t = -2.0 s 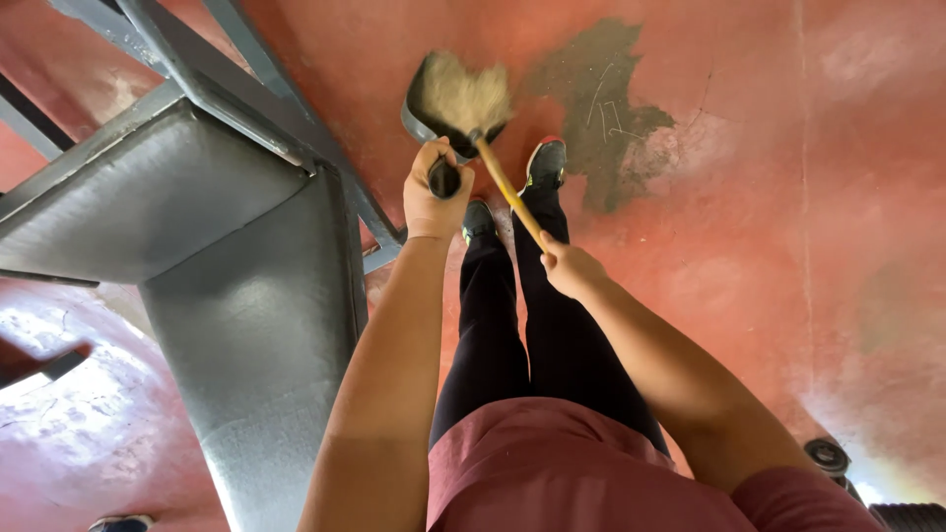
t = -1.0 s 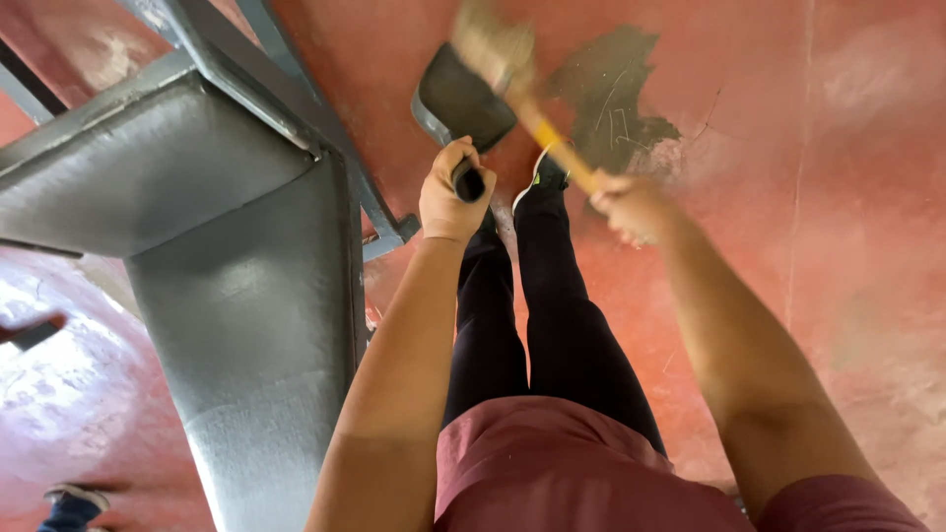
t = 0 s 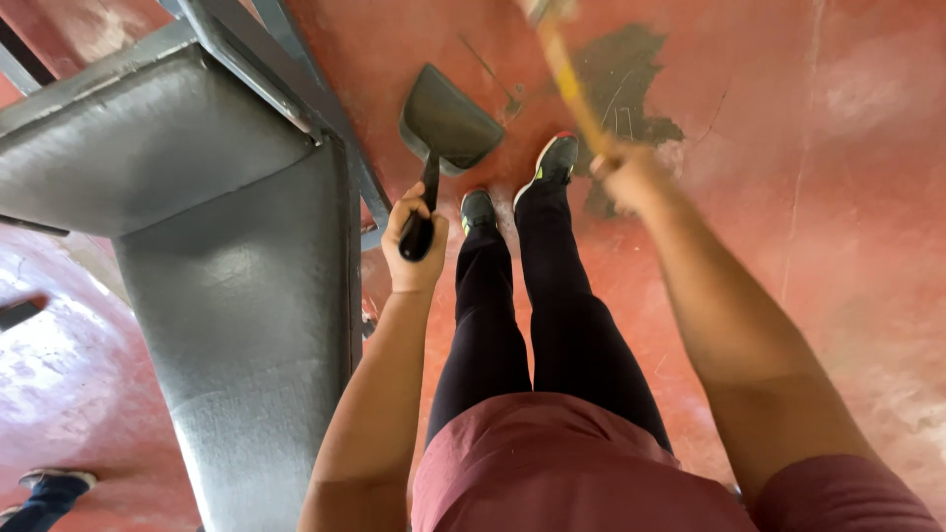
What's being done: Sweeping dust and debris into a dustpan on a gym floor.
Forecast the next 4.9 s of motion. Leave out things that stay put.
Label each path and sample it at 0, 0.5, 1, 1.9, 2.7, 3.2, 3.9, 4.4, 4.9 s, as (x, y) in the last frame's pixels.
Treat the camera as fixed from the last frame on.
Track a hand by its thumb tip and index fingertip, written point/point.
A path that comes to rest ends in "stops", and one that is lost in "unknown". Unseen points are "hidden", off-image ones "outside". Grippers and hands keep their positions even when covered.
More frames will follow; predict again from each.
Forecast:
black long-handled dustpan: (440, 148) (442, 155) (439, 154) (434, 150) (360, 116) (303, 135) (367, 104) (388, 115) (353, 111)
broom with yellow wooden handle: (563, 71) (555, 70) (512, 139) (541, 81) (599, 112) (459, 177) (558, 195) (531, 220) (539, 181)
left hand: (436, 218)/(425, 219) (457, 207)/(444, 206) (454, 204)/(441, 203) (467, 208)/(453, 208) (345, 184)/(326, 194) (305, 189)/(281, 201) (289, 215)/(268, 228) (310, 227)/(288, 235) (280, 243)/(255, 258)
right hand: (599, 166)/(599, 152) (614, 155)/(614, 141) (600, 216)/(596, 199) (625, 161)/(621, 149) (628, 234)/(617, 218) (527, 245)/(518, 236) (628, 273)/(632, 262) (597, 306)/(602, 292) (605, 279)/(610, 260)

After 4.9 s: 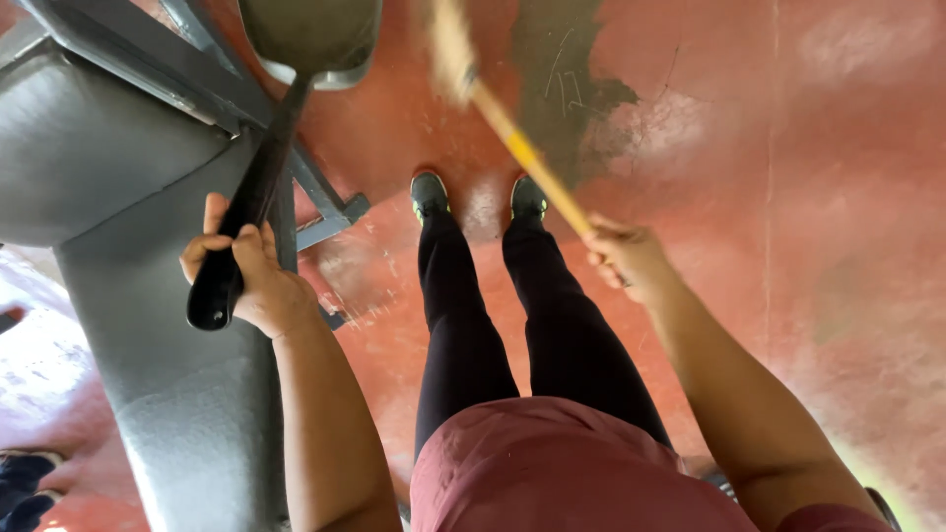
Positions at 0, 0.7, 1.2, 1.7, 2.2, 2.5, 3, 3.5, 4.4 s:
black long-handled dustpan: (301, 81) (328, 140) (400, 180) (418, 180) (412, 173) (421, 179) (425, 178) (433, 169) (407, 176)
broom with yellow wooden handle: (514, 140) (503, 130) (495, 135) (485, 110) (471, 122) (481, 109) (637, 92) (601, 178) (594, 255)
left hand: (243, 231)/(218, 249) (292, 270)/(275, 288) (377, 273)/(367, 279) (419, 275)/(409, 280) (416, 270)/(405, 274) (418, 269)/(407, 274) (414, 267)/(407, 269) (413, 253)/(405, 253) (399, 246)/(390, 246)
right hand: (592, 236)/(595, 216) (567, 232)/(570, 209) (552, 225)/(552, 203) (540, 215)/(545, 191) (533, 237)/(537, 215) (528, 197)/(530, 177) (653, 213)/(660, 190) (597, 260)/(610, 242) (582, 326)/(596, 318)

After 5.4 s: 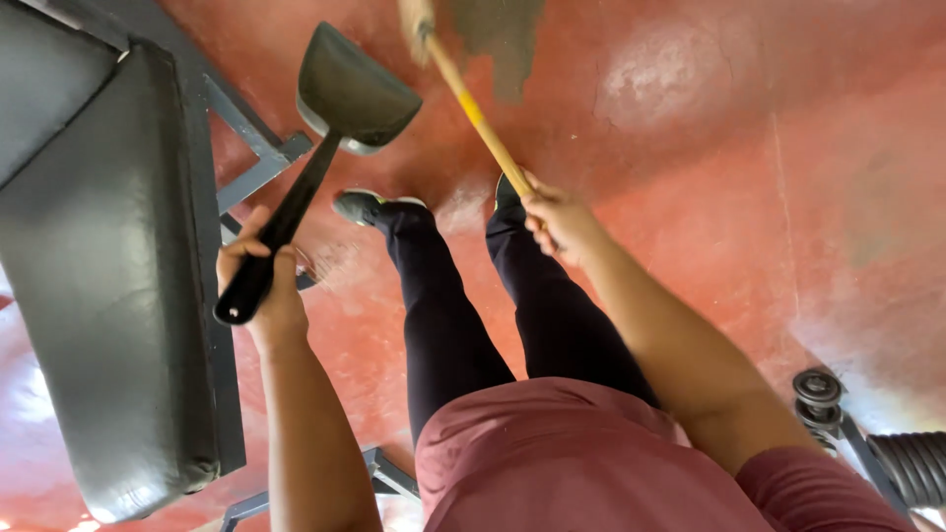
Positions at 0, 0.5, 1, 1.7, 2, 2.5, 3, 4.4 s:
black long-handled dustpan: (337, 130) (370, 181) (418, 144) (423, 111) (396, 108) (373, 92) (309, 79) (263, 51)
broom with yellow wooden handle: (466, 100) (540, 183) (667, 56) (508, 142) (477, 172) (455, 170) (556, 64) (360, 131)
left hand: (288, 248)/(268, 258) (335, 279)/(319, 284) (393, 227)/(379, 224) (426, 165)/(416, 161) (415, 159)/(403, 156) (418, 156)/(406, 149) (307, 152)/(292, 152) (320, 124)/(302, 111)
right hand: (529, 198)/(528, 174) (625, 242)/(622, 223) (719, 167)/(722, 139) (538, 245)/(538, 217) (535, 275)/(535, 246) (490, 266)/(494, 245) (591, 181)/(590, 163) (417, 236)/(416, 216)

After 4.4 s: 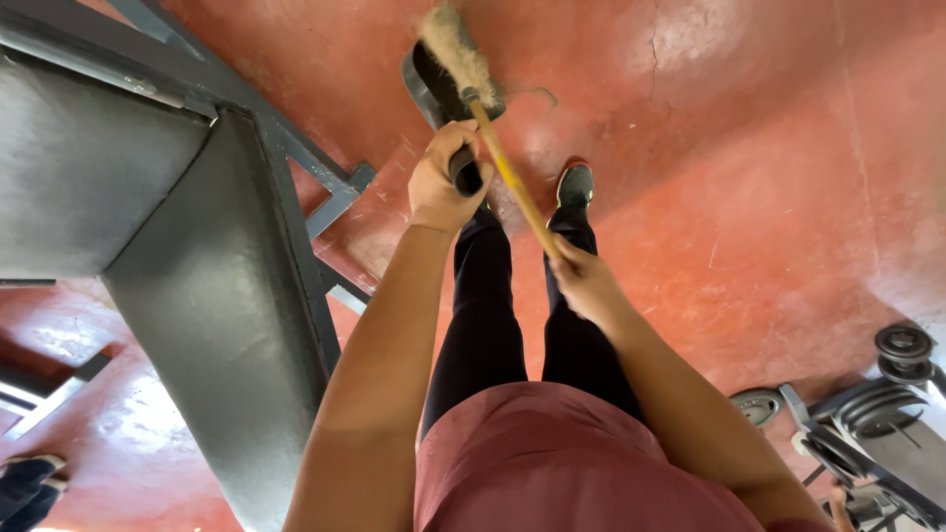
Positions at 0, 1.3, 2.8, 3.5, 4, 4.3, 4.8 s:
black long-handled dustpan: (442, 109) (467, 112) (539, 73) stops
broom with yellow wooden handle: (501, 163) (540, 164) (630, 106) outside (665, 56) outside outside
left hand: (487, 168)/(475, 159) (499, 178)/(488, 174) (564, 120)/(553, 119) (575, 125)/(562, 120) stops
right hand: (560, 259)/(554, 239) (602, 268)/(601, 253) (741, 183)/(721, 159) (706, 28)/(716, 20) (818, 116)/(804, 92) (765, 51)/(761, 38) (858, 58)/(848, 31)

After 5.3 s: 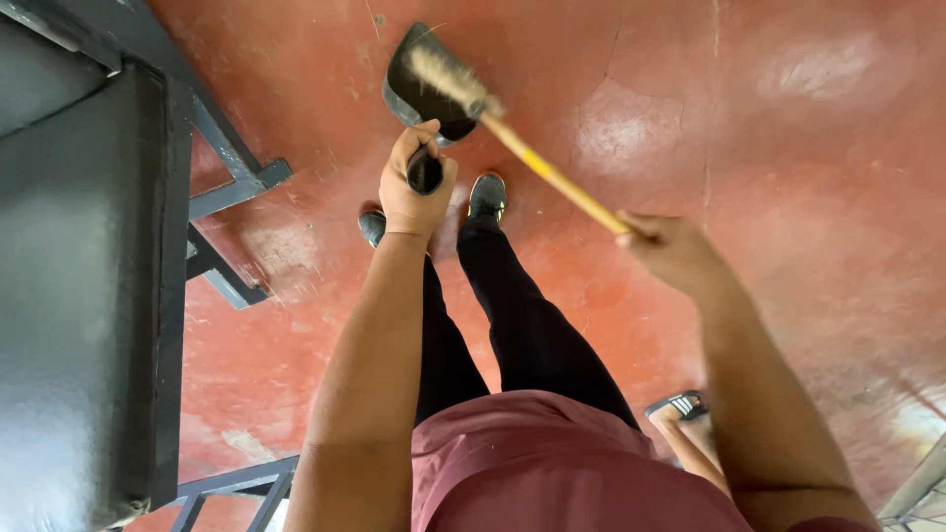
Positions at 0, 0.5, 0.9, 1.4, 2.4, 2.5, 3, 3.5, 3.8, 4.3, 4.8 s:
black long-handled dustpan: (426, 106) (437, 103) (437, 107) (442, 108) (439, 89) (440, 91) (436, 97) (437, 102) (439, 104) (432, 105) (404, 115)
broom with yellow wooden handle: (531, 158) (542, 152) (581, 129) (561, 138) (561, 123) (562, 125) (568, 120) (568, 121) (586, 112) (585, 88) (573, 107)
left hand: (443, 164)/(429, 161) (440, 164)/(427, 160) (409, 209)/(389, 195) (413, 237)/(409, 224) (435, 280)/(413, 256) (438, 274)/(416, 250) (442, 280)/(419, 257) (438, 273)/(415, 250) (437, 271)/(415, 248) (430, 287)/(409, 260) (418, 304)/(395, 280)
right hand: (631, 250)/(622, 222) (615, 249)/(611, 222) (619, 232)/(628, 212) (585, 237)/(595, 217) (574, 239)/(585, 215) (574, 240)/(585, 218) (579, 239)/(593, 213) (582, 235)/(594, 211) (598, 231)/(612, 209) (604, 195)/(598, 197) (600, 195)/(592, 202)

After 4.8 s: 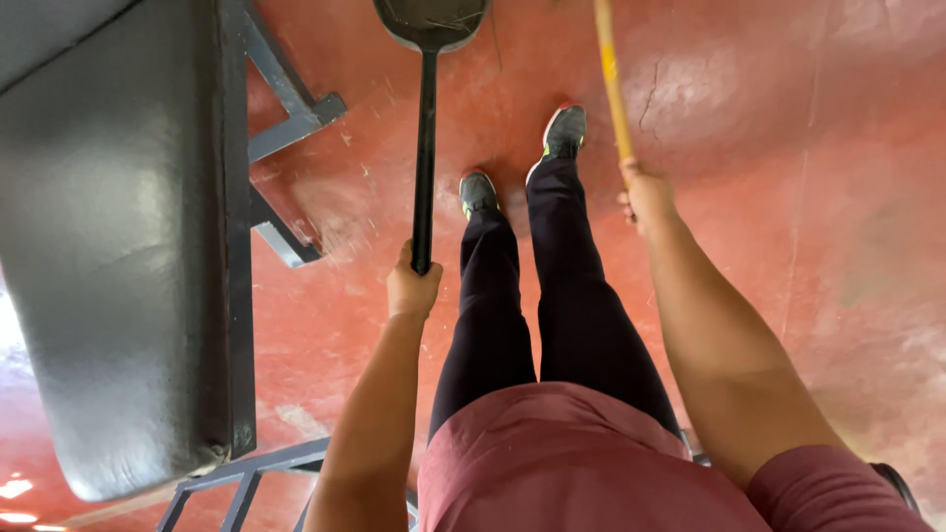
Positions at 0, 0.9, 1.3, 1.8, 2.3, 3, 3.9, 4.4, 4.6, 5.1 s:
black long-handled dustpan: (430, 66) (388, 134) (382, 115) (391, 102) (383, 101) (394, 103) (388, 108) (369, 111) (362, 120) (358, 124)
broom with yellow wooden handle: (609, 62) (491, 12) outside (553, 18) (561, 3) (566, 86) (522, 119) (520, 92) (572, 27) (499, 73)
left hand: (438, 265)/(415, 242) (370, 316)/(359, 291) (376, 264)/(354, 234) (389, 235)/(371, 207) (388, 229)/(358, 203) (404, 186)/(390, 169) (399, 170)/(383, 157) (368, 194)/(353, 180) (372, 200)/(359, 190) (382, 182)/(366, 173)
right hand: (632, 159)/(623, 167) (572, 96)/(553, 61) (661, 65)/(663, 36) (608, 121)/(604, 101) (593, 94)/(603, 107) (591, 174)/(589, 179) (609, 211)/(601, 225) (610, 205)/(606, 204) (613, 137)/(608, 108) (550, 168)/(561, 158)

